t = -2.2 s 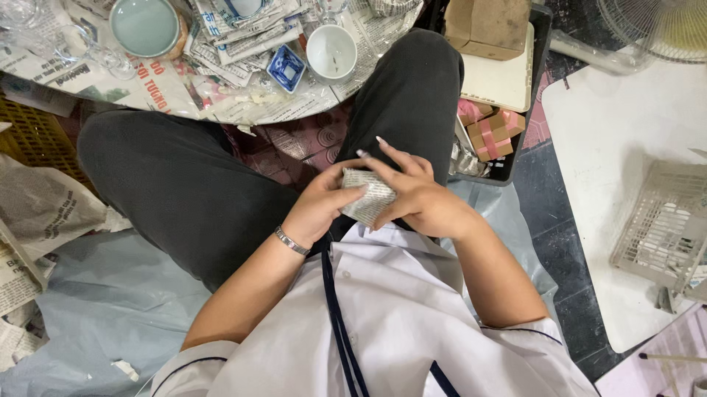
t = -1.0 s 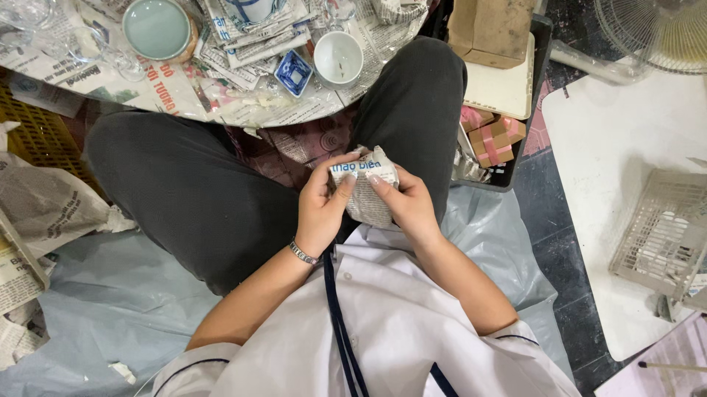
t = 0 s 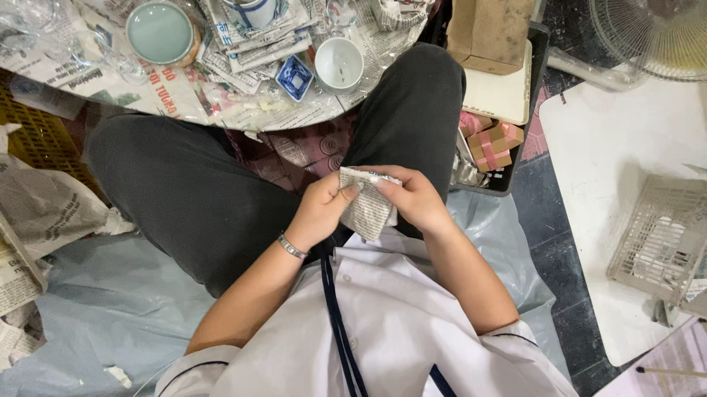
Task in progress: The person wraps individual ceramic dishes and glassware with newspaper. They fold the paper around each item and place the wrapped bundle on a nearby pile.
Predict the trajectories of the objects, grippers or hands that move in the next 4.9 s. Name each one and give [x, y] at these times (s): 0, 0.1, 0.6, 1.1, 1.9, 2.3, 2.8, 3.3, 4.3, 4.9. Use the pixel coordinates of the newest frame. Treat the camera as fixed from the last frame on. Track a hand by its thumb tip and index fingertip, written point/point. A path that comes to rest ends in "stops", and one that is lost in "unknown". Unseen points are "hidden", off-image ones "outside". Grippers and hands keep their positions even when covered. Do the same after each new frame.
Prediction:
small folded black-and-white newspaper sheet: [368, 202] [362, 200] [324, 162] [278, 110] [210, 32] [259, 30] [257, 20] stops
nested white cups with blue stripes: [254, 11] [254, 11] [254, 11] [254, 11] outside outside outside [286, 1] outside outside
left hand: [357, 189]/[360, 181] [348, 180]/[359, 177] [317, 152]/[309, 141] [251, 110]/[256, 108] [195, 41]/[200, 35] [245, 32]/[252, 35] [264, 19]/[235, 11] [262, 52]/[254, 30] [237, 47]/[239, 30] [232, 52]/[244, 41]
right hand: [375, 181]/[360, 170] [373, 181]/[361, 173] [335, 147]/[335, 136] [297, 95]/[300, 97] [273, 50]/[279, 17] [323, 33]/[342, 18] [289, 41]/[291, 11] [289, 45]/[296, 20] outside outside

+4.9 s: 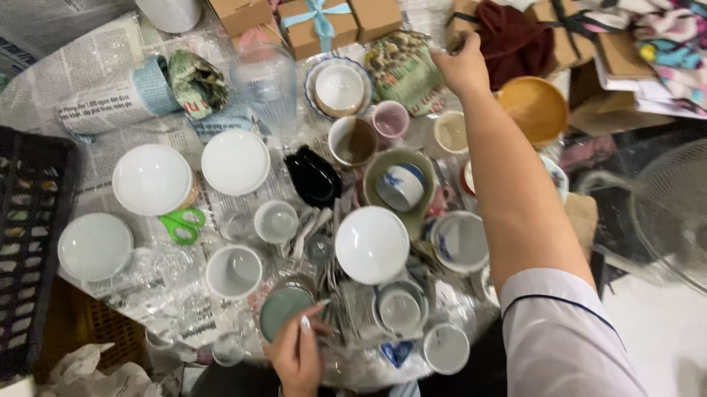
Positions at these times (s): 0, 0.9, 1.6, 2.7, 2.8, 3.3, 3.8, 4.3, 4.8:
green printed newspaper sheet with red lettering: [402, 69] [420, 75] outside outside outside outside outside outside outside
left hand: [304, 323]/[315, 306] [315, 345]/[323, 327] outside/[371, 383] outside/[378, 374] outside/[379, 376] [355, 394]/[375, 373] [353, 392]/[372, 370] outside/[375, 394] [356, 393]/[375, 375]
right hand: [431, 52]/[468, 27] [412, 53]/[438, 30] outside outside outside outside outside outside outside

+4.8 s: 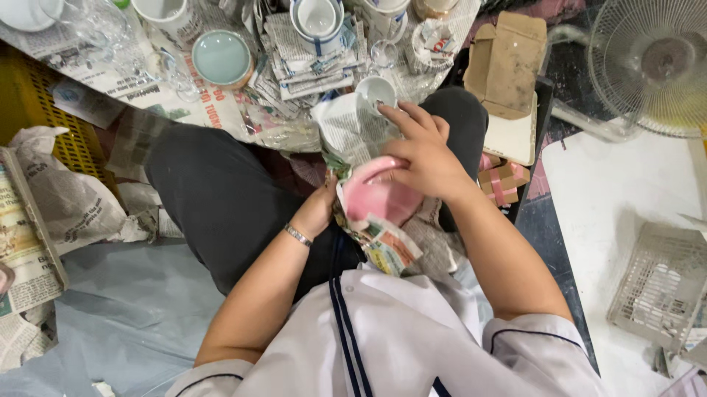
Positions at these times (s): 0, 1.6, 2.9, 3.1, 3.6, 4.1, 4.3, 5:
green printed newspaper sheet with red lettering: [373, 215] [298, 179] [425, 219] [422, 208] [413, 222] [412, 233] [414, 217] [414, 198]
pink ceramic plate: [381, 193] outside hidden hidden hidden hidden hidden hidden
left hand: [332, 178]/[350, 173] [281, 175]/[308, 174] [382, 177]/[367, 152] [376, 197]/[382, 175] [347, 233]/[359, 229] [348, 247]/[355, 245] [348, 224]/[352, 229] [349, 183]/[345, 190]
right hand: [382, 181]/[387, 159] outside [482, 240]/[460, 219] [470, 238]/[459, 219] [492, 261]/[452, 239] [467, 269]/[462, 254] [467, 245]/[465, 239] [479, 206]/[474, 199]

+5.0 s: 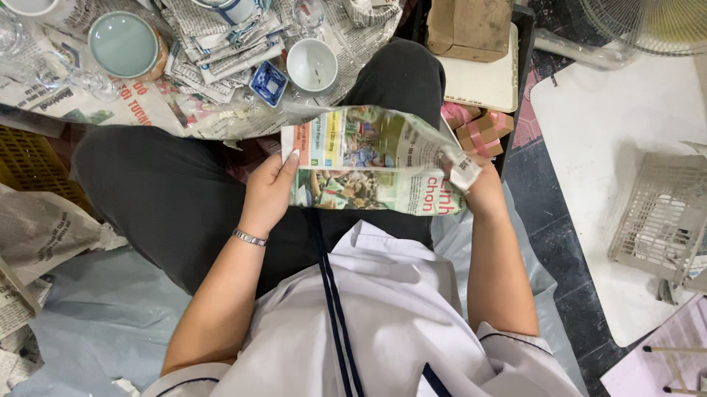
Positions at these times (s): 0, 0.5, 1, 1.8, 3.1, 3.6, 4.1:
green printed newspaper sheet with red lettering: [376, 163] [379, 162] [382, 160] [384, 158] [381, 159] [385, 154] [383, 147]
left hand: [299, 157]/[299, 165] [305, 144]/[301, 143] [339, 157]/[324, 114] [404, 206]/[401, 129] [400, 203]/[411, 163] [401, 206]/[417, 161] [403, 209]/[420, 153]
right hand: [448, 162]/[444, 155] [456, 134]/[455, 124] [436, 142]/[453, 100] [439, 151]/[453, 118] [436, 148]/[420, 116] [393, 95]/[387, 83] [395, 196]/[393, 170]

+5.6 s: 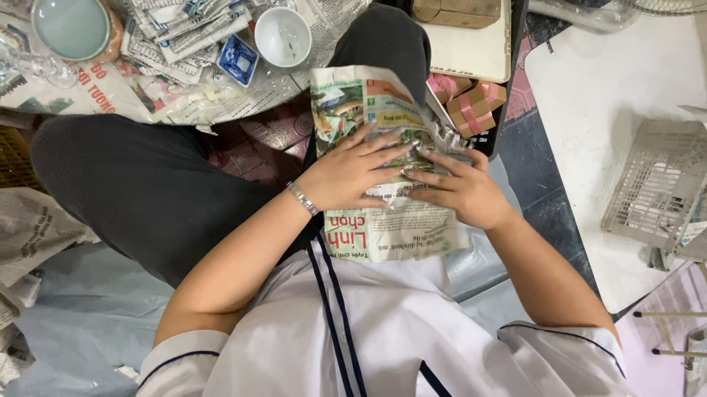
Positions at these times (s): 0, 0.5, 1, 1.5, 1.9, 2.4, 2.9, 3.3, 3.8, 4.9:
green printed newspaper sheet with red lettering: [381, 165] [379, 152] [371, 139] [372, 129] [372, 119] [380, 121] [380, 116] [374, 185] [367, 156] [373, 150]
left hand: [379, 205]/[399, 170] [335, 213]/[360, 179] [334, 172]/[326, 184] [320, 125]/[317, 142] [359, 146]/[360, 112] [398, 161]/[377, 97] [392, 150]/[366, 92] [385, 159]/[379, 110] [336, 201]/[328, 142] [377, 186]/[376, 131]
right hand: [434, 194]/[415, 194] [418, 188]/[417, 175] [426, 154]/[428, 145] [434, 112]/[429, 115] [421, 110]/[437, 130] [436, 116]/[437, 123] [400, 157]/[409, 137] [410, 190]/[403, 189] [400, 195]/[392, 181] [406, 136]/[431, 111]

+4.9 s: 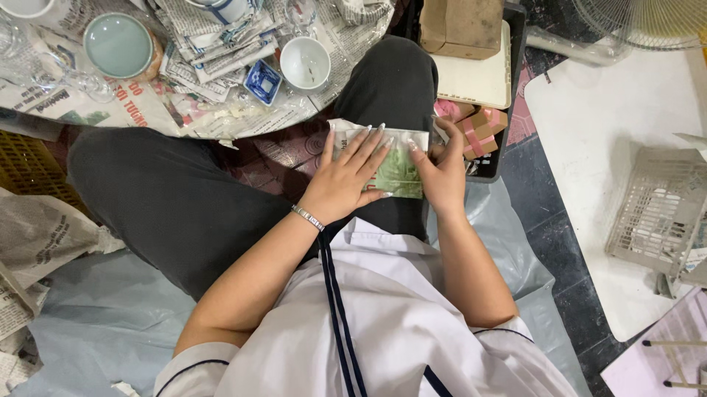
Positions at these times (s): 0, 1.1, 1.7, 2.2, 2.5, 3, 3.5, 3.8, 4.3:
nested white cups with blue stripes: [221, 8] [221, 8] [221, 8] [221, 8] [221, 8] outside outside outside outside
green printed newspaper sheet with red lettering: [381, 161] [371, 189] [365, 180] [280, 97] outside outside [206, 4] stops
left hand: [384, 195]/[385, 143] [358, 233]/[364, 198] [359, 175]/[340, 159] [257, 115]/[233, 81] [146, 17]/[149, 27] outside [189, 11]/[202, 28] [221, 28]/[206, 46] [232, 44]/outside
right hand: [413, 149]/[437, 126] [402, 210]/[401, 201] [375, 169]/[401, 135] [301, 93]/[297, 84] outside [255, 33]/outside outside [236, 16]/outside [241, 18]/outside

